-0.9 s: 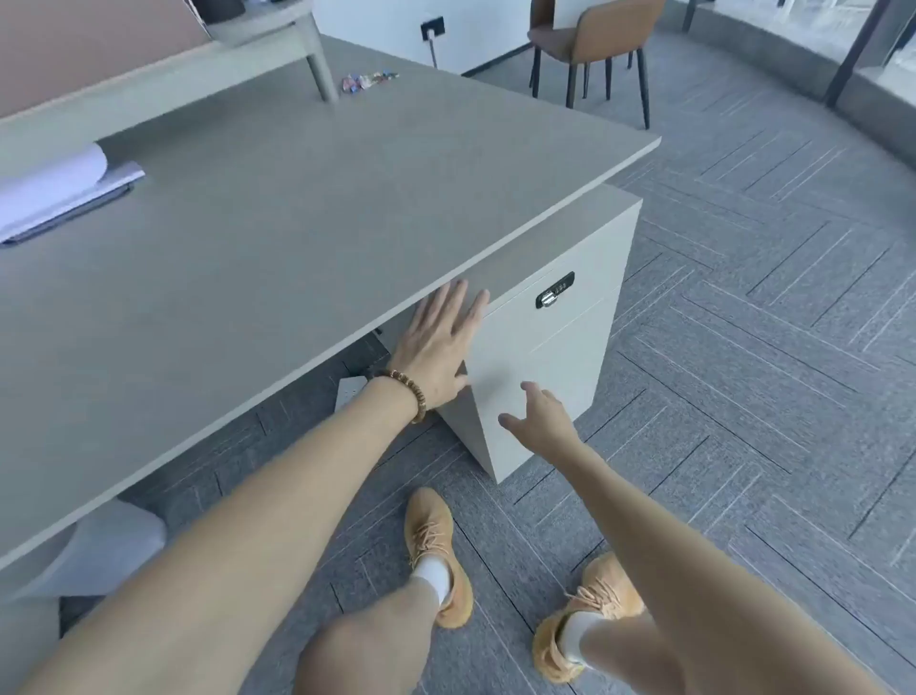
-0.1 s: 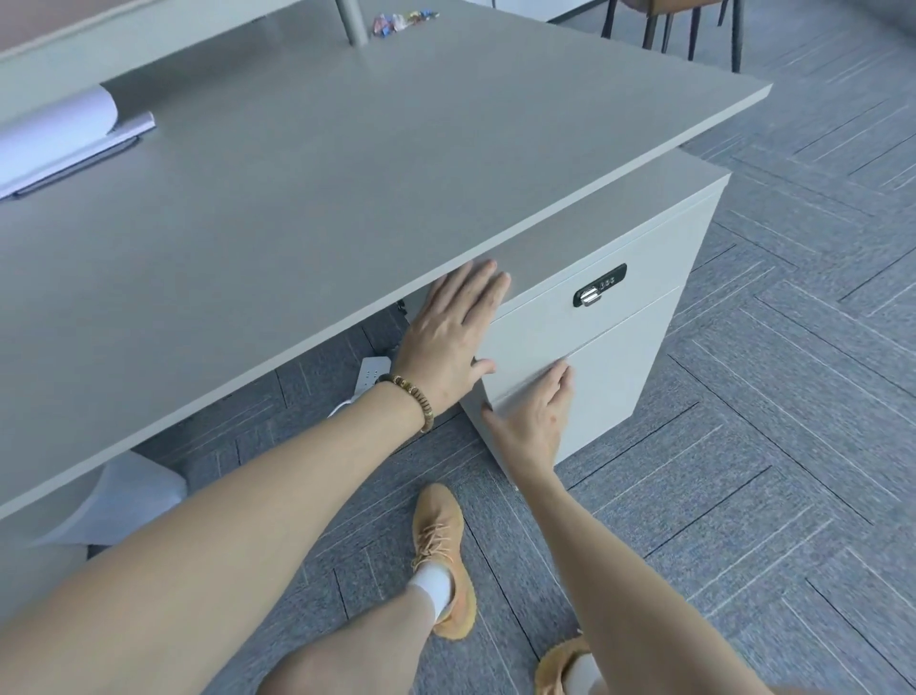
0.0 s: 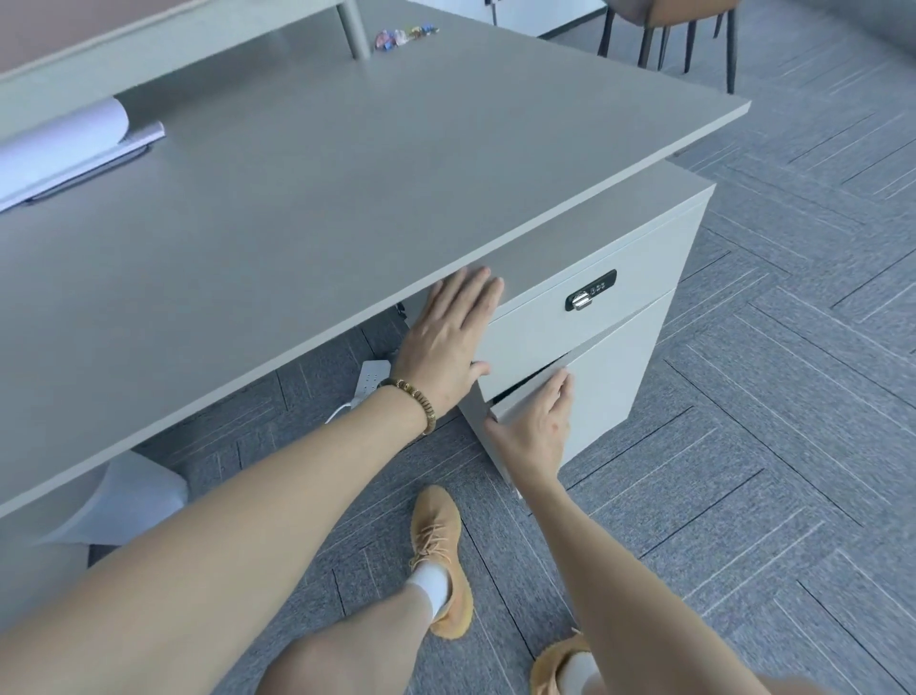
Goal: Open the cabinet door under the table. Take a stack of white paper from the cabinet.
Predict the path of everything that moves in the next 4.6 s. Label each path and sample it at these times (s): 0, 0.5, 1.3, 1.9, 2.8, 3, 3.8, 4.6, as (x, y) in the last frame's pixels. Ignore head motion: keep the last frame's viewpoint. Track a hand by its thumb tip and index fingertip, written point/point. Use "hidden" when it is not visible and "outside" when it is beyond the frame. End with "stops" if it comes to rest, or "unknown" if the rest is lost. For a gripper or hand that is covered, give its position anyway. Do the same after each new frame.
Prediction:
light grey cabinet door: (582, 397) (632, 425) (727, 409) stops
stack of white paper: hidden (543, 417) (543, 417) (543, 417) (526, 404) (522, 402) (552, 424) (571, 439)
left hand: (483, 368)/(489, 279) (511, 394)/(486, 293) (529, 394)/(485, 305) (576, 449)/(551, 404) (538, 449)/(505, 426) (535, 451)/(504, 435) (548, 466)/(520, 458) (560, 464)/(550, 464)
right hand: (484, 415)/(563, 371) (627, 513)/(655, 412) (772, 441)/(844, 381) (638, 446)/(655, 413) (567, 429)/(579, 415) (562, 423)/(577, 410) (604, 457)/(608, 451) (601, 446)/(606, 447)

